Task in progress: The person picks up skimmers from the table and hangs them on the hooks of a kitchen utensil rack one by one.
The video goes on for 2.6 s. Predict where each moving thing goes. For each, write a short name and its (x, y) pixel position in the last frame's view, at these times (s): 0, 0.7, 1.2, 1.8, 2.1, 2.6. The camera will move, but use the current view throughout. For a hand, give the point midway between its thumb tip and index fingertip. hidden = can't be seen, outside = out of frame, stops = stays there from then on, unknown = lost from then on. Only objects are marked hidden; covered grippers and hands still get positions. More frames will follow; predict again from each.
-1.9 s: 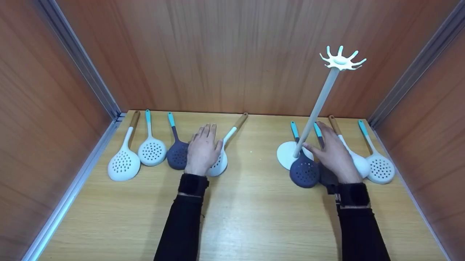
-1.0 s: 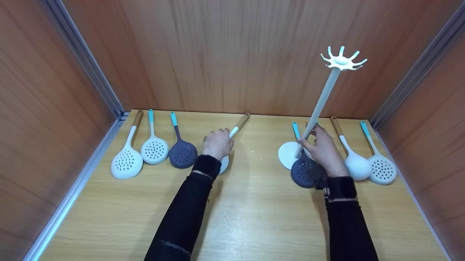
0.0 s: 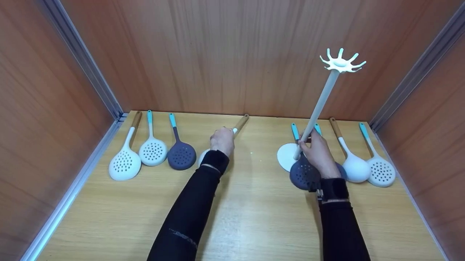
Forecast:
white skimmer with wooden handle: (226, 139) (225, 138) (226, 137) (230, 132) (231, 130) (236, 125)
left hand: (225, 139) (224, 136) (221, 135) (225, 130) (226, 127) (232, 122)

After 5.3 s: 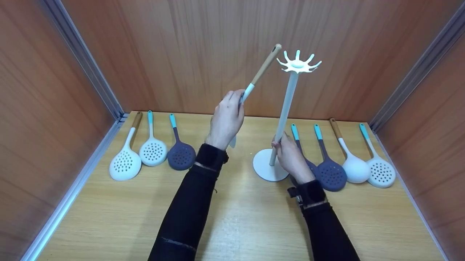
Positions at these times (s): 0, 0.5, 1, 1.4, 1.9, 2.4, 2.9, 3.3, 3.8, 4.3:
white skimmer with wooden handle: (241, 100) (245, 98) (247, 97) (249, 96) (251, 94) (253, 95) (254, 94) (259, 92) (263, 89) (259, 80)
left hand: (240, 98) (243, 95) (246, 94) (249, 91) (253, 91) (254, 93) (254, 92) (256, 91) (262, 87) (259, 81)

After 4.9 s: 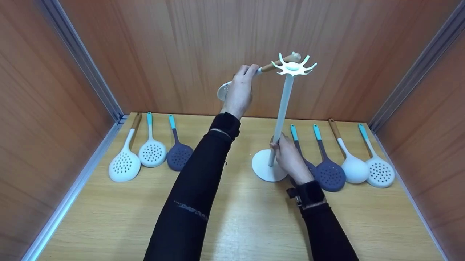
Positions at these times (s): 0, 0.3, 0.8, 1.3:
white skimmer with wooden handle: (251, 75) (255, 80) (263, 88) (268, 97)
left hand: (253, 74) (254, 80) (260, 87) (266, 94)

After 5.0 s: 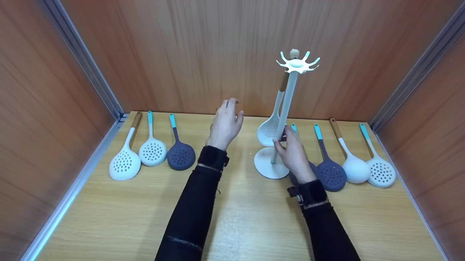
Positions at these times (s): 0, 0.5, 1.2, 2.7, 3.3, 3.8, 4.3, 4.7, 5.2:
dark skimmer with turquoise handle: (177, 141) (177, 141) (177, 141) (177, 141) (178, 141) (182, 139) (181, 133) (183, 128) (184, 125)
left hand: (237, 107) (220, 110) (201, 115) (178, 127) (177, 129) (179, 128) (178, 125) (179, 121) (182, 120)

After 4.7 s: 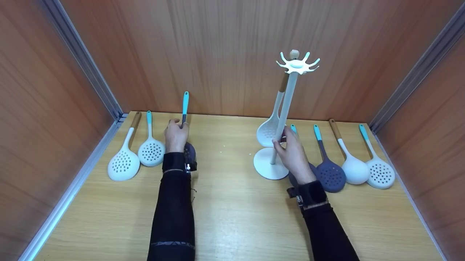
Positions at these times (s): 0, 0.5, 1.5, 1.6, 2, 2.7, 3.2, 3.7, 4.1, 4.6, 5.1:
dark skimmer with turquoise handle: (182, 128) (184, 125) (187, 115) (187, 114) (191, 110) (197, 107) (204, 104) (211, 103) (215, 102) (222, 100) (227, 99)
left hand: (178, 122) (181, 120) (186, 111) (187, 110) (191, 105) (198, 102) (205, 99) (211, 98) (217, 97) (224, 96) (230, 95)

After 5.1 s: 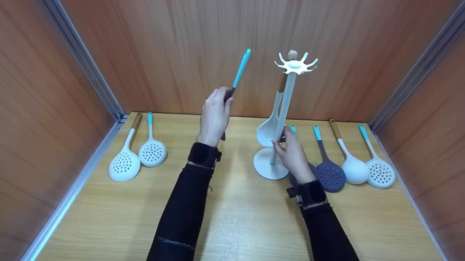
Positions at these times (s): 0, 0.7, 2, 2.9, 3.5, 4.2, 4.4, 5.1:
dark skimmer with turquoise handle: (227, 99) (234, 98) (246, 95) (247, 98) (249, 101) (254, 104) (255, 105) (258, 106)
left hand: (229, 95) (237, 93) (248, 93) (250, 95) (252, 97) (254, 102) (255, 103) (254, 108)

